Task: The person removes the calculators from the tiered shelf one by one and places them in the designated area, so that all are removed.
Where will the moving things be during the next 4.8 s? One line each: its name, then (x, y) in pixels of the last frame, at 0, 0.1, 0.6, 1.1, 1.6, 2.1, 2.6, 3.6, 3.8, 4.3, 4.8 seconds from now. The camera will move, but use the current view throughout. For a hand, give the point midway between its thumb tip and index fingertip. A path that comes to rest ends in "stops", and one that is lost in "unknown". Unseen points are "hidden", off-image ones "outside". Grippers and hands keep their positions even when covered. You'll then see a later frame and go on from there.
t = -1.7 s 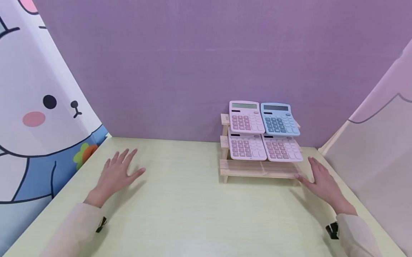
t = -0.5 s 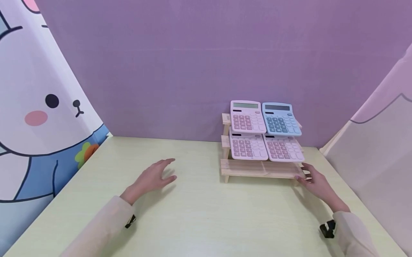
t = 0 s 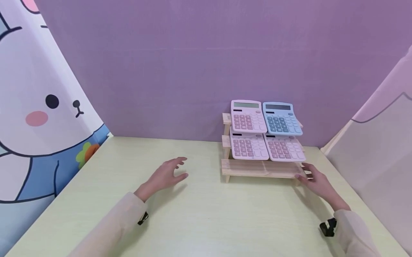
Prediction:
left hand: (186, 167) (188, 167) (199, 164) (208, 163) (217, 163) (223, 165) stops

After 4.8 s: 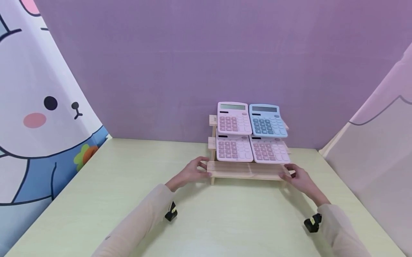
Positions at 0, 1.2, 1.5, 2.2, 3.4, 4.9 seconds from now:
right hand: (281, 171) (281, 170) (282, 170) (282, 170) (282, 170) (293, 146)

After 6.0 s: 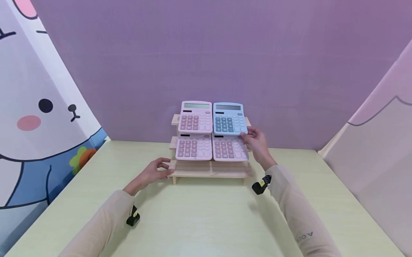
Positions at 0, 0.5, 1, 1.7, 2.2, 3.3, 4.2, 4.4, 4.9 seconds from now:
blue calculator: (230, 119) (230, 119) (230, 118) (231, 119) (233, 118) (248, 120) (263, 123) (266, 123) (270, 127)
right hand: (243, 131) (242, 130) (243, 130) (244, 130) (247, 129) (263, 132) (278, 135) (281, 135) (286, 139)

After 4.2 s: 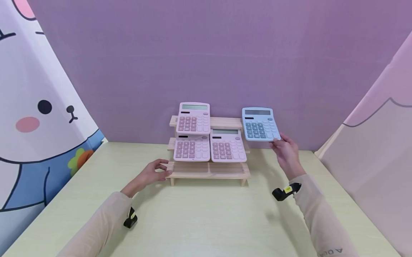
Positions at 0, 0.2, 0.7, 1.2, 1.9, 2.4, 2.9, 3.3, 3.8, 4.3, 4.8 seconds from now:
blue calculator: (260, 124) (262, 125) (267, 128) (267, 137) (266, 149) (265, 153) (264, 156) stops
right hand: (275, 136) (278, 136) (282, 140) (283, 149) (280, 159) (279, 163) (278, 165) (278, 166) (277, 168) stops

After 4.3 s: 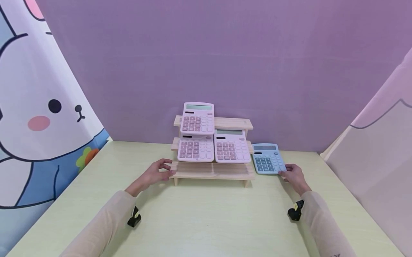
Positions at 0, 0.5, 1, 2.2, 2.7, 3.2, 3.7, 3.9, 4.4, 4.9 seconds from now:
right hand: (282, 170) (282, 171) (282, 171) (284, 164) (280, 155) (272, 153) (260, 149) (254, 148) (240, 143) (226, 140)

